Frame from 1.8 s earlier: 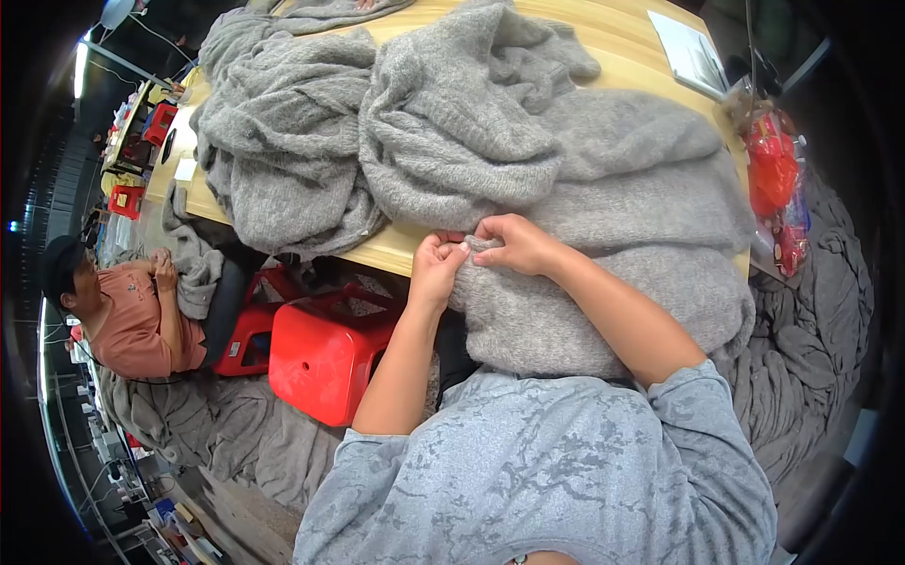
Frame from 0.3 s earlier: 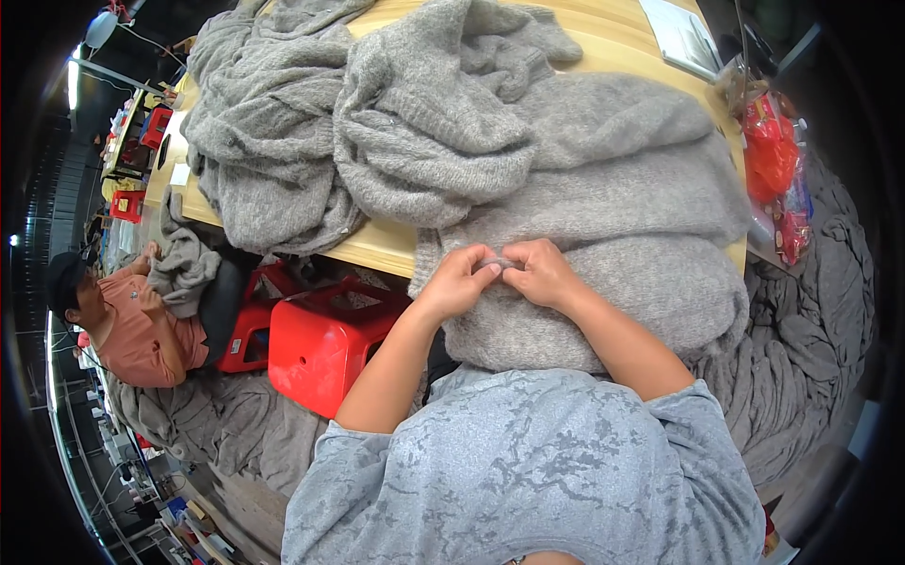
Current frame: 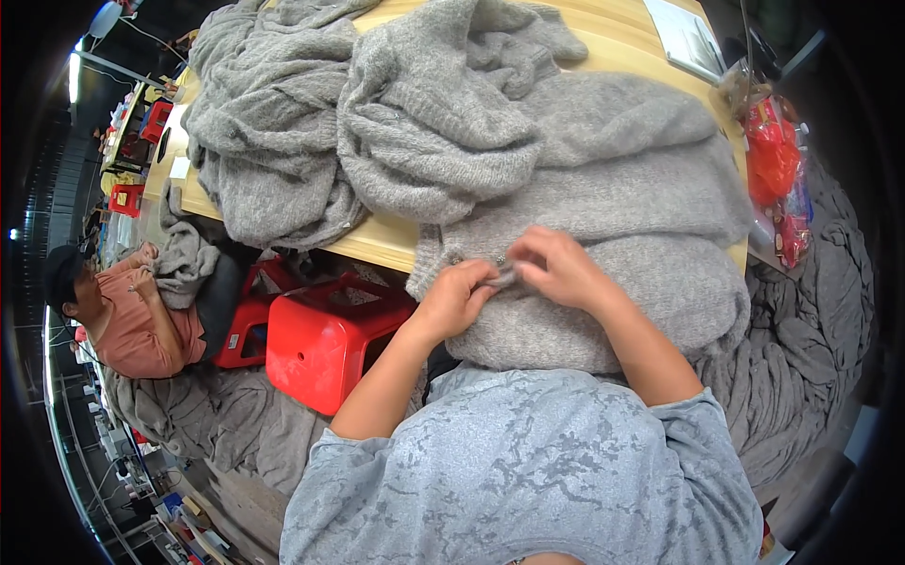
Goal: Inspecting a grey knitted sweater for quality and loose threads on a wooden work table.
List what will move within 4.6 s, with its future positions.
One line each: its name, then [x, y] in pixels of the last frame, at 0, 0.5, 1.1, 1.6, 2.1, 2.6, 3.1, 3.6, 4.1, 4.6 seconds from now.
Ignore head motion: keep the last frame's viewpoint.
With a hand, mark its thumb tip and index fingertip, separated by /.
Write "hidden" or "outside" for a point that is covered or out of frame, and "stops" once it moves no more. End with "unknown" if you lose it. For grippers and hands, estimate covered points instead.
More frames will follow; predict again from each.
grey knitted button-up sweater: [587, 233] [587, 220] [589, 220] [590, 232] [589, 230] [589, 227] [590, 228] [590, 227] [594, 225] [607, 227]
left hand: [496, 293]/[495, 282] [498, 276]/[502, 264] [501, 272]/[502, 252] [501, 275]/[498, 255] [495, 268]/[496, 256] [488, 263]/[497, 246] [489, 268]/[496, 256] [493, 268]/[496, 261] [490, 253]/[490, 245] [534, 266]/[539, 249]
right hand: [522, 269]/[517, 257] [513, 256]/[513, 251] [518, 233]/[519, 229] [516, 254]/[517, 243] [516, 263]/[512, 251] [517, 264]/[514, 256] [515, 263]/[510, 255] [515, 255]/[509, 249] [557, 255]/[566, 237] [563, 274]/[572, 260]

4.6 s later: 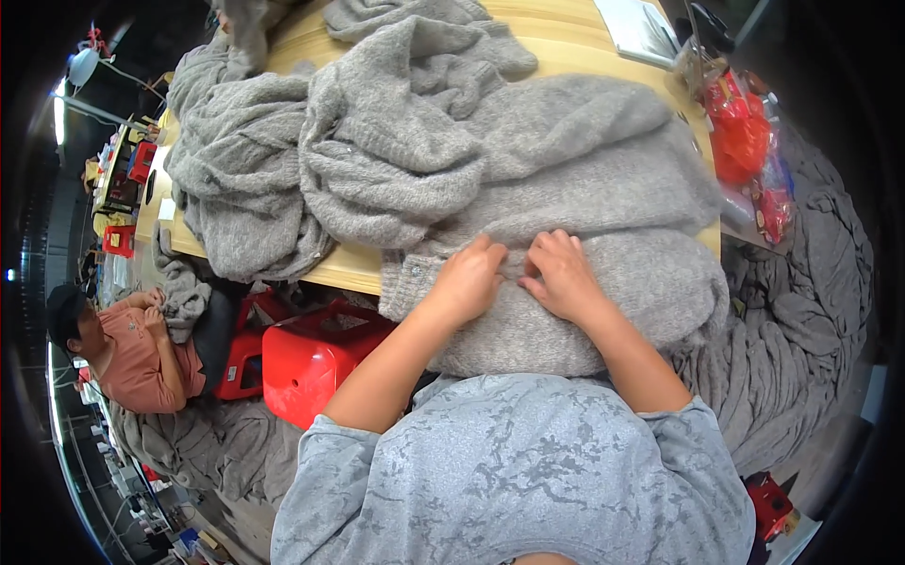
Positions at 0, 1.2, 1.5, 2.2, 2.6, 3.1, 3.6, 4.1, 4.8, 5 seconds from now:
left hand: [497, 276]/[501, 259] [502, 289]/[495, 279] [500, 288]/[502, 279] [498, 277]/[502, 257] [499, 272]/[501, 247] [500, 270]/[499, 261] [504, 268]/[501, 257] [498, 270]/[501, 260] [496, 260]/[494, 267] [490, 257]/[491, 264]
right hand: [526, 280]/[533, 266] [514, 287]/[517, 278] [514, 253]/[516, 230] [507, 257]/[515, 256] [509, 254]/[517, 252] [519, 273]/[516, 257] [522, 264]/[519, 255] [522, 265]/[519, 252] [538, 274]/[540, 242] [555, 271]/[560, 237]

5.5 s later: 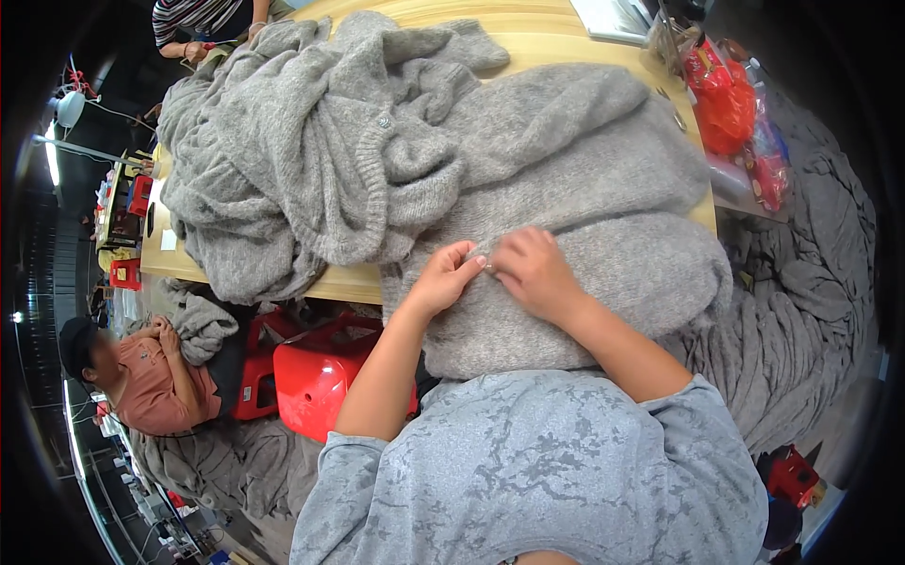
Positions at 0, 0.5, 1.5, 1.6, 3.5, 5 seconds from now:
grey knitted button-up sweater: [563, 220] [566, 218] [568, 217] [567, 216] [568, 215] [783, 153]
left hand: [485, 264]/[488, 262] [525, 261]/[527, 243] [522, 275]/[527, 267] [522, 275]/[527, 266] [518, 268]/[522, 265] [332, 254]/[334, 251]
right hand: [499, 276]/[502, 264] [549, 257]/[553, 245] [541, 248]/[534, 230] [540, 248]/[535, 232] [540, 260]/[533, 253] unknown

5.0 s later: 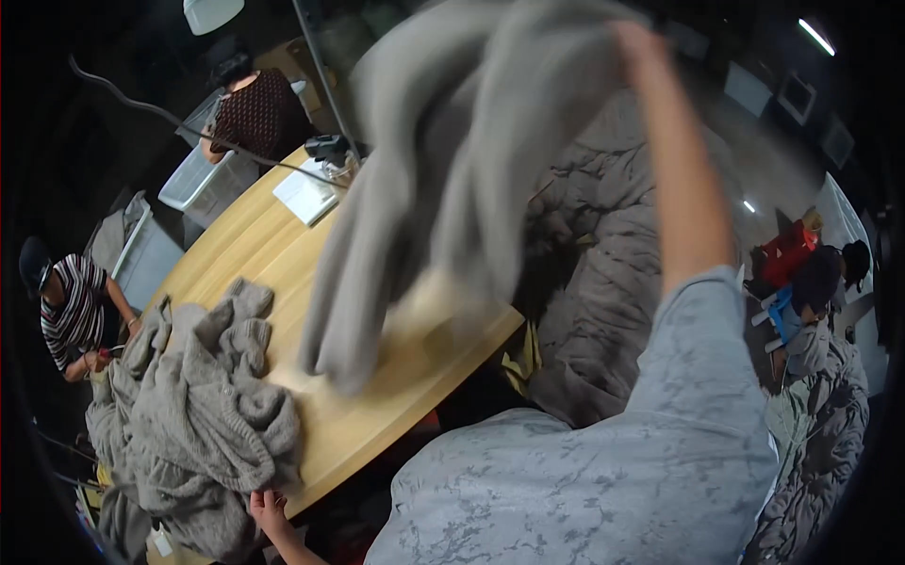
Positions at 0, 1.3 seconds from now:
grey knitted button-up sweater: [212, 417] [247, 404]
left hand: [265, 488]/[265, 485] [311, 496]/[304, 475]
right hand: [592, 47]/[593, 61] [287, 421]/[263, 403]

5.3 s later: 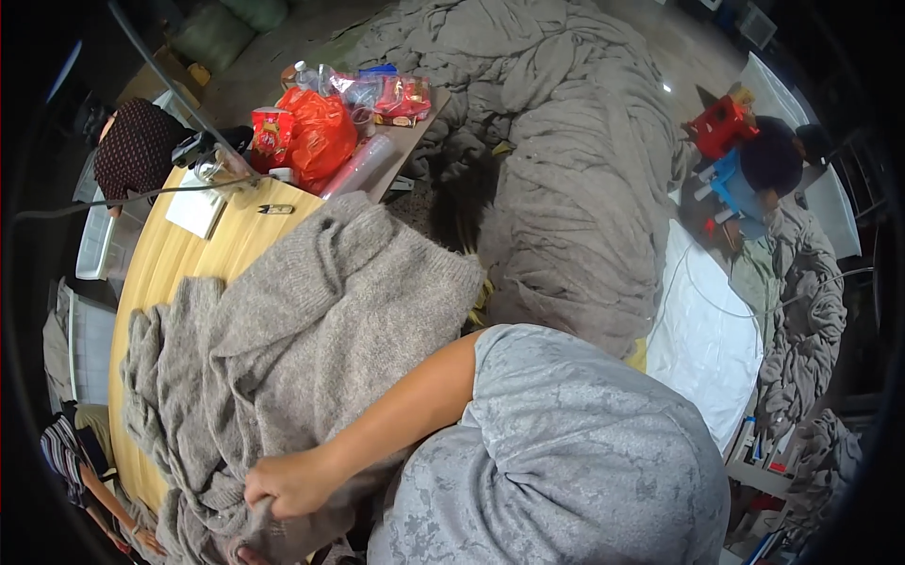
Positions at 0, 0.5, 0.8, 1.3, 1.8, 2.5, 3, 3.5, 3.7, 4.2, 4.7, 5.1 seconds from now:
grey knitted button-up sweater: [339, 339] [318, 369] [259, 491] [303, 422] [312, 416] [313, 410] [313, 411] [310, 417] [316, 403] [315, 399] [314, 402] [339, 353]
left hand: [236, 546]/[256, 554] outside outside [286, 504]/[269, 497] [243, 497]/[232, 485] [310, 525]/[287, 519] [327, 509]/[329, 508] [326, 509]/[316, 504] [317, 506]/[307, 501] [317, 504]/[308, 502] [313, 501]/[307, 501] [321, 508]/[311, 502]
right hand: [285, 520]/[277, 514] [385, 446]/[377, 437] [473, 339]/[463, 302] [320, 351]/[296, 345] [264, 280]/[252, 282] [345, 342]/[327, 342] [327, 503]/[320, 496] [288, 497]/[277, 489] [290, 483]/[282, 476] [296, 488]/[293, 481] [301, 494]/[300, 491] [316, 491]/[315, 484]

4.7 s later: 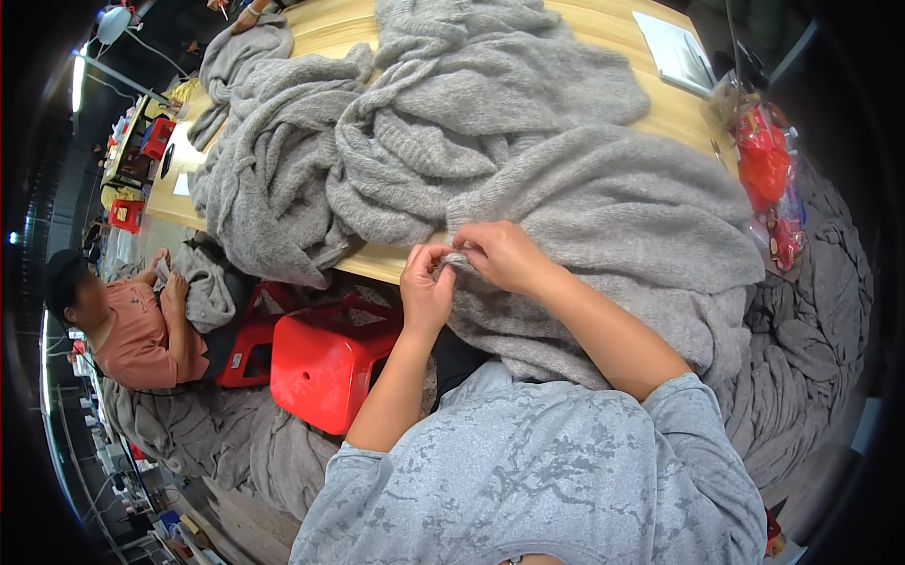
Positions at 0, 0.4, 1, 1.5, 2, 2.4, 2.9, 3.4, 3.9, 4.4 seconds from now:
grey knitted button-up sweater: [601, 257] [620, 256] [617, 253] [626, 251] [630, 257] [625, 250] [603, 255] [592, 256] stops
left hand: [448, 263]/[447, 255] [440, 273]/[445, 260] [426, 264]/[428, 246] [431, 258]/[426, 258] [436, 261]/[430, 268] [466, 268]/[458, 268] [471, 265]/[464, 248] [436, 266]/[437, 247] [471, 276]/[478, 259] [475, 275]/[476, 265]
right hand: [464, 251]/[465, 247] [453, 260]/[459, 255] [422, 246]/[434, 243] [450, 266]/[455, 261] [456, 255]/[459, 256] [482, 262]/[483, 265] [486, 276]/[490, 266] [531, 283]/[539, 250] [503, 276]/[499, 259] [498, 244]/[493, 230]

